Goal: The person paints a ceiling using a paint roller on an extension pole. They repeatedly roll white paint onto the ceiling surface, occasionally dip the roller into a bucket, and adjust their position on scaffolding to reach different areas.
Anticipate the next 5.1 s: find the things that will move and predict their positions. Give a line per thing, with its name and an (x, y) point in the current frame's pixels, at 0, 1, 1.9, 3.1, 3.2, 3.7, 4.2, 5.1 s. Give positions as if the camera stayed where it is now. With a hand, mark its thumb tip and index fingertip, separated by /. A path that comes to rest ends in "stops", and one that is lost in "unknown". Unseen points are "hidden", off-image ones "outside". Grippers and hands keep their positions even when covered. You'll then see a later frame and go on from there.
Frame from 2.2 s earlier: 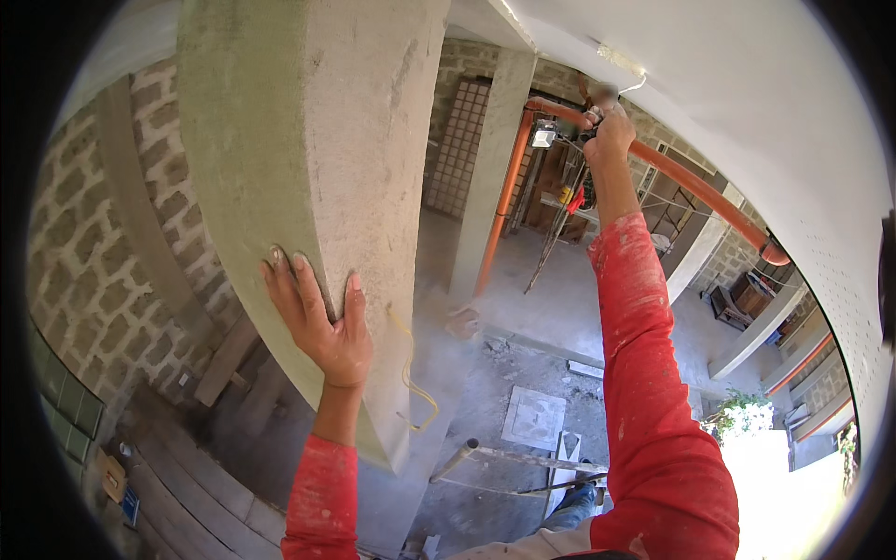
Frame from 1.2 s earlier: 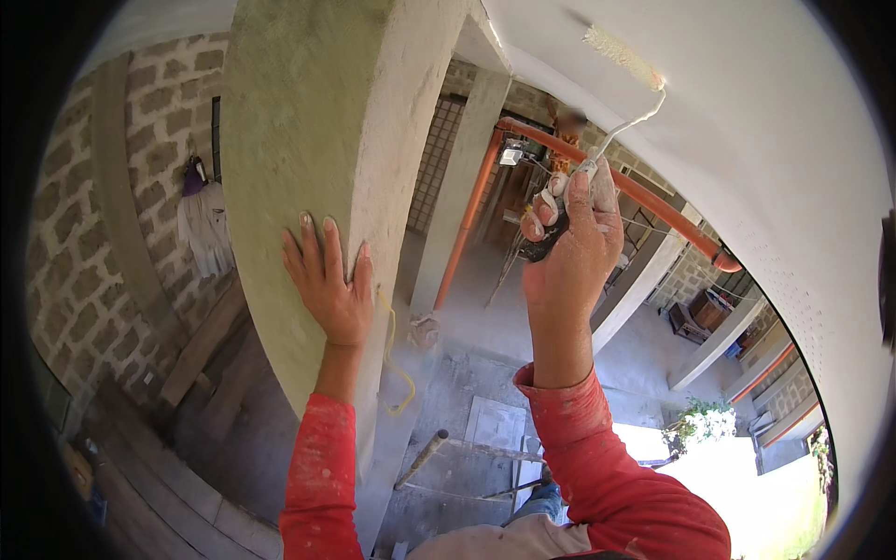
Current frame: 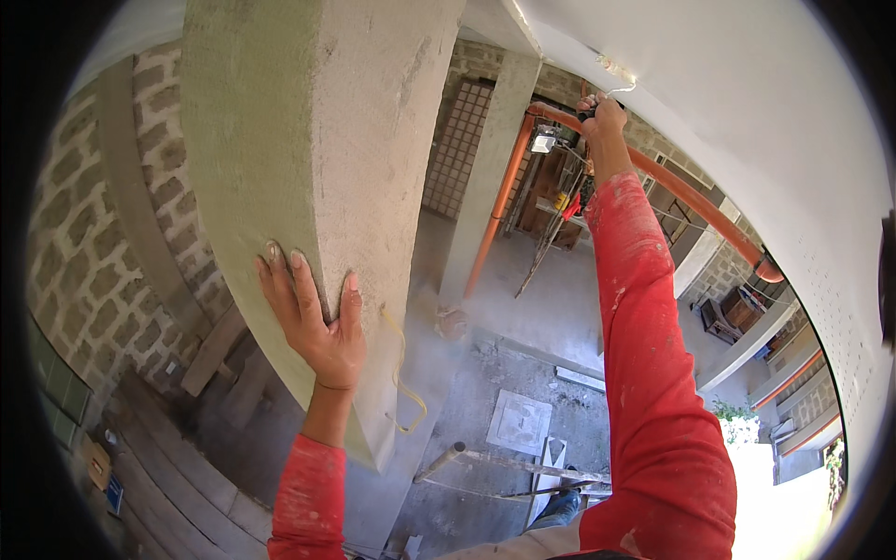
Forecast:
small paint roller with black handle: (617, 90) (668, 74) (594, 85) (597, 34) (595, 45) (603, 74) (591, 66) (558, 40)
left hand: (350, 279)/(298, 250) (362, 270)/(320, 238) (358, 287)/(309, 258) (368, 269)/(325, 237) (368, 270)/(324, 238) (364, 276)/(317, 246) (363, 278)/(316, 247) unknown
right hand: (599, 91)/(602, 94) (621, 137)/(611, 122) (578, 88)/(578, 89) (548, 79)/(547, 82) (550, 78)/(550, 78) (587, 81)/(585, 82) (570, 75)/(572, 77) (499, 116)/(503, 109)

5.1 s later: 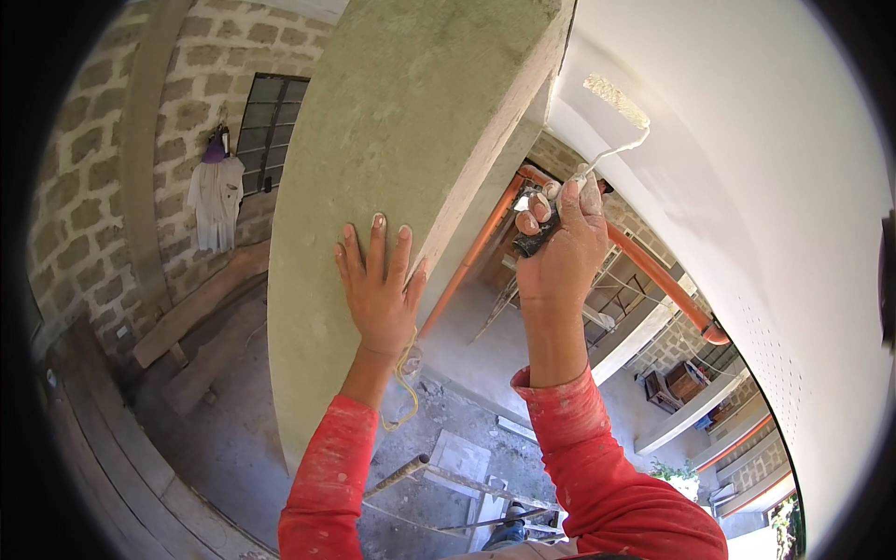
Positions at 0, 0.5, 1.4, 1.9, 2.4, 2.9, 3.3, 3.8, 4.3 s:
small paint roller with black handle: (616, 150) (597, 112) (577, 140) (570, 122) (589, 108) (590, 102) (587, 102) (591, 98) (591, 107)
right hand: (574, 182)/(575, 178) (556, 129)/(556, 121) (568, 139)/(567, 138) (562, 122)/(561, 119) (577, 121)/(575, 122) (566, 113)/(564, 112) (554, 107)/(556, 107) (566, 114)/(565, 112) (560, 116)/(562, 116)

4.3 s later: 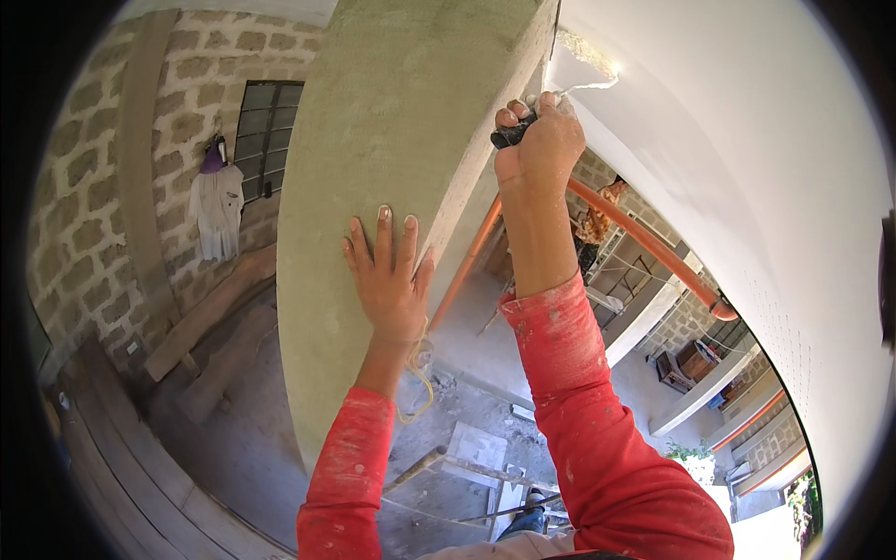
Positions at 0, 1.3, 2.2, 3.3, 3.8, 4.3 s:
small paint roller with black handle: (580, 87) (693, 200) (537, 429) (558, 468) (544, 462) hidden
left hand: (431, 254)/(415, 218) (417, 249)/(398, 215) (412, 247)/(389, 213) unknown
right hand: (550, 97)/(552, 97) (661, 231)/(658, 212) (517, 464)/(515, 457) (535, 495)/(534, 502) (533, 468)/(542, 469) (547, 473)/(547, 476)

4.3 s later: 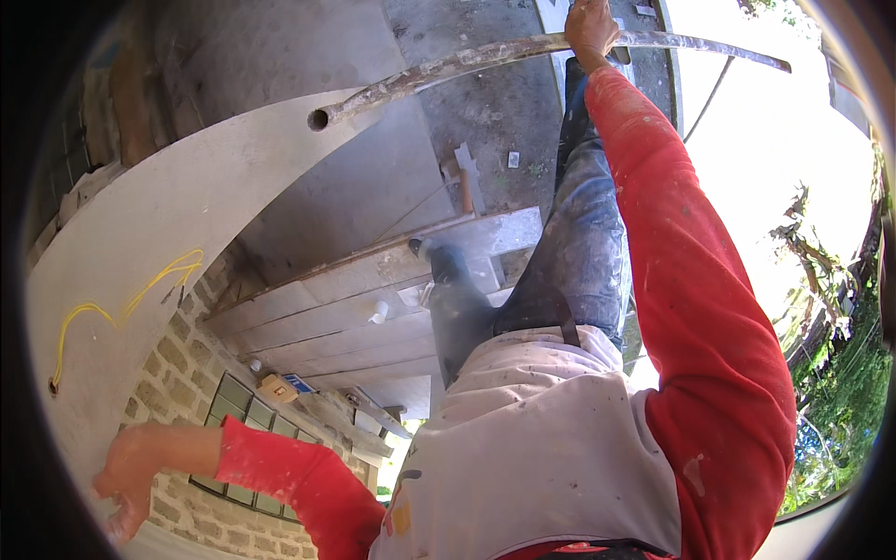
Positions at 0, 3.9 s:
right hand: outside/(592, 1) (662, 50)/(663, 45)

